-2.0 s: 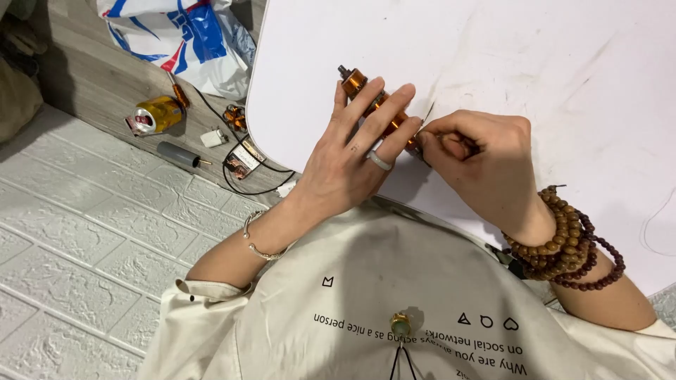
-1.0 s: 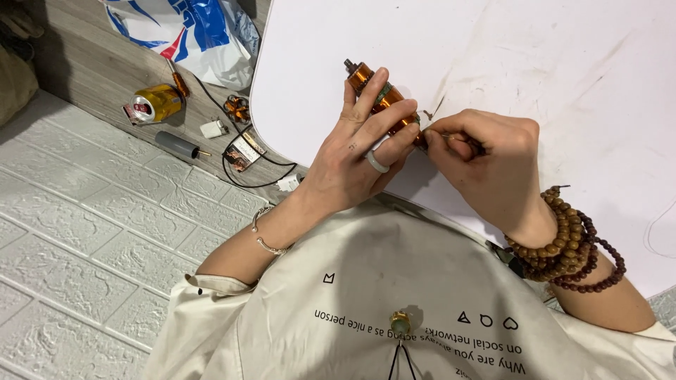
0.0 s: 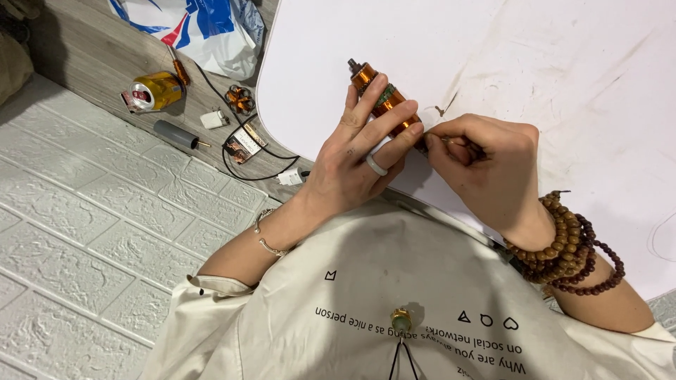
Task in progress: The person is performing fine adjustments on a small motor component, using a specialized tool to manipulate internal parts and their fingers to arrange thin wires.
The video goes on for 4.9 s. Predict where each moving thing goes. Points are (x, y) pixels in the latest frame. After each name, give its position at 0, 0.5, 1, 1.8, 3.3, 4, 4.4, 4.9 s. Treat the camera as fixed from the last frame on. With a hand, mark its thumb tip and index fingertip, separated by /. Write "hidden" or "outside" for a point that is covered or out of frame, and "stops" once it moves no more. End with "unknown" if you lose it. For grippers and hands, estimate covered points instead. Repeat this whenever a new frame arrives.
copper-wound motor rotor with metal shaft: (393, 109) (387, 117) (386, 117) (382, 119) (388, 126) (417, 77) (427, 59) (425, 58)
left hand: (408, 147)/(423, 131) (407, 145)/(416, 129) (407, 149)/(415, 133) (411, 157)/(413, 139) (404, 157)/(423, 137) (419, 97)/(456, 69) (443, 83)/(465, 57) (442, 90)/(458, 59)
right hand: (432, 142)/(429, 143) (429, 144)/(430, 145) (426, 147)/(424, 146) (420, 157)/(421, 148) (425, 154)/(426, 150) (459, 101)/(466, 98) (464, 90)/(470, 89) (463, 91)/(467, 86)

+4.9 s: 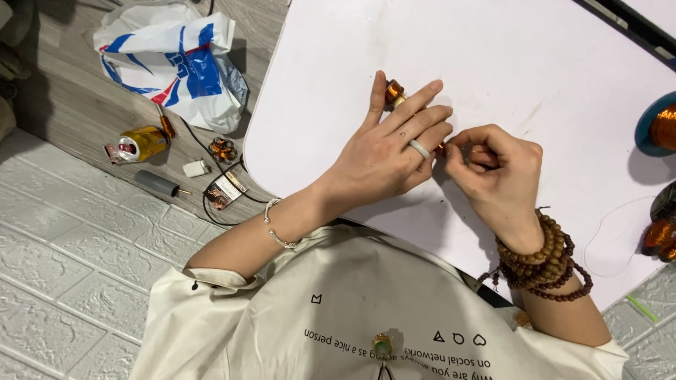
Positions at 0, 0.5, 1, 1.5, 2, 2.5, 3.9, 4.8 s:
copper-wound motor rotor with metal shaft: (419, 121) (420, 124) (416, 131) (418, 132) (417, 132) (415, 134) (406, 138) (407, 139)
left hand: (433, 148)/(448, 126) (434, 148)/(450, 129) (435, 155)/(446, 139) (437, 161)/(446, 147) (430, 163)/(440, 157) (433, 165)/(451, 145) (423, 164)/(443, 136) (424, 173)/(438, 149)
right hand: (452, 151)/(455, 148) (453, 152)/(457, 152) (450, 159)/(454, 159) (452, 162)/(457, 162) (450, 162)/(455, 161) (450, 161)/(454, 162) (444, 160)/(448, 160) (445, 165)/(447, 165)

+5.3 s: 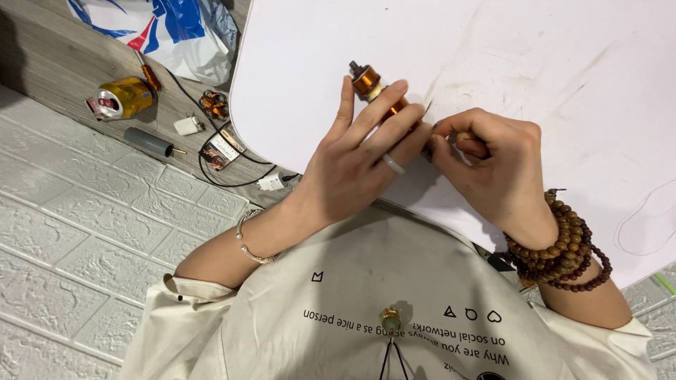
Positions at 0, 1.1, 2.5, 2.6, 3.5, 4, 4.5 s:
copper-wound motor rotor with metal shaft: (395, 112) (402, 112) (408, 103) (407, 103) (399, 108) (399, 110) (393, 114)
left hand: (409, 147)/(429, 122) (410, 125)/(433, 106) (432, 135)/(443, 111) (431, 135)/(443, 115) (426, 141)/(430, 130) (417, 150)/(438, 125) (413, 155)/(425, 148)
right hand: (437, 143)/(437, 139) (443, 137)/(444, 136) (450, 131)/(455, 130) (449, 130)/(454, 132) (444, 135)/(448, 137) (442, 139)/(445, 140) (437, 148)/(436, 146)

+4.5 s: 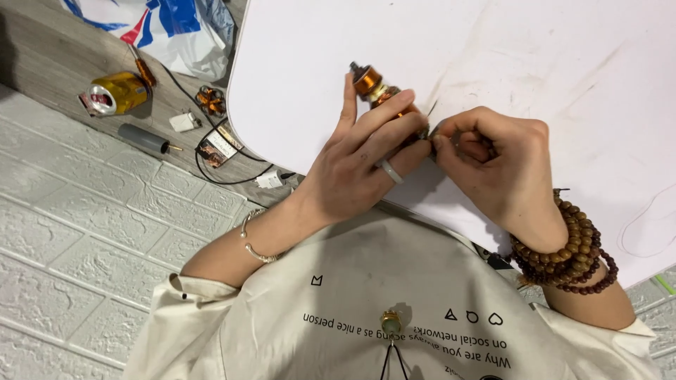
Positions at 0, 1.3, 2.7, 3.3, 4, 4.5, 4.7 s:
copper-wound motor rotor with metal shaft: (397, 112) (392, 118) (388, 123) (382, 125) (378, 132) (378, 136) (374, 137)
left hand: (417, 153)/(430, 147) (419, 153)/(426, 131) (396, 159)/(423, 124) (405, 161)/(419, 126) (410, 163)/(417, 124) (413, 161)/(415, 138) (414, 157)/(414, 137)
right hand: (441, 146)/(440, 145) (436, 152)/(433, 144) (430, 155)/(429, 147) (426, 156)/(426, 149) (425, 159)/(424, 148) stops

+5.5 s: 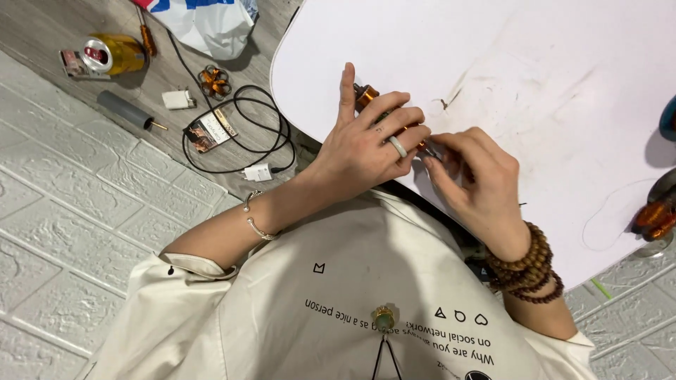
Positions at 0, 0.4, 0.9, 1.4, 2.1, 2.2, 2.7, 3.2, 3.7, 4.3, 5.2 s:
copper-wound motor rotor with metal shaft: (397, 123) (401, 124) (404, 138) (408, 139) (413, 138) (412, 136) (416, 135) (415, 139) (418, 140) (418, 141) (418, 136)
left hand: (419, 149)/(427, 128) (416, 147)/(428, 132) (419, 145)/(429, 124) (425, 154)/(429, 135) (430, 151)/(438, 133) (434, 148)/(437, 134) (429, 156)/(437, 138) (433, 153)/(436, 134) (437, 153)/(440, 131) (437, 154)/(440, 136) (440, 151)/(441, 137)
right hand: (430, 160)/(435, 140) (428, 152)/(434, 141) (427, 160)/(436, 157) (430, 166)/(433, 152) (432, 161)/(436, 151) (431, 161)/(435, 151) (440, 156)/(451, 138) (437, 161)/(443, 155) (441, 160)/(447, 156) (442, 160)/(445, 156) (439, 154)/(447, 149)

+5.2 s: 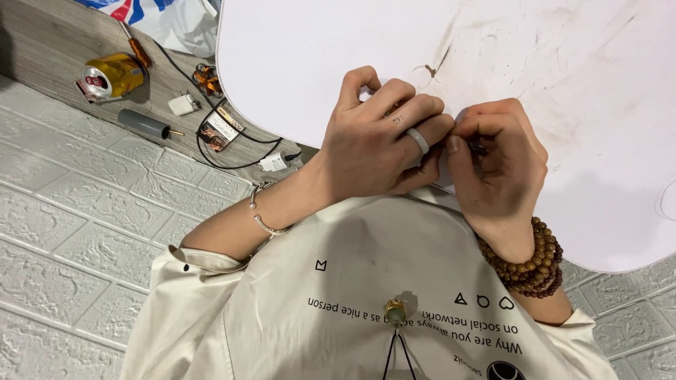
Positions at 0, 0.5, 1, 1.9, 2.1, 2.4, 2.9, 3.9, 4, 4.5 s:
copper-wound motor rotor with metal shaft: (420, 122) (417, 121) (418, 123) (422, 120) (420, 118) (425, 115) (427, 111) (436, 119) stops
left hand: (451, 138)/(450, 119) (448, 139)/(447, 121) (448, 139)/(449, 116) (449, 138)/(458, 106) (450, 134)/(455, 105) (448, 132)/(452, 107) (435, 127)/(456, 107) (441, 146)/(454, 96) stops
right hand: (454, 138)/(461, 133) (451, 137)/(458, 130) (450, 150)/(452, 132) (455, 144)/(458, 125) (453, 135)/(460, 128) (457, 135)/(459, 136) (459, 141)/(460, 138) (466, 132)/(469, 132) stops

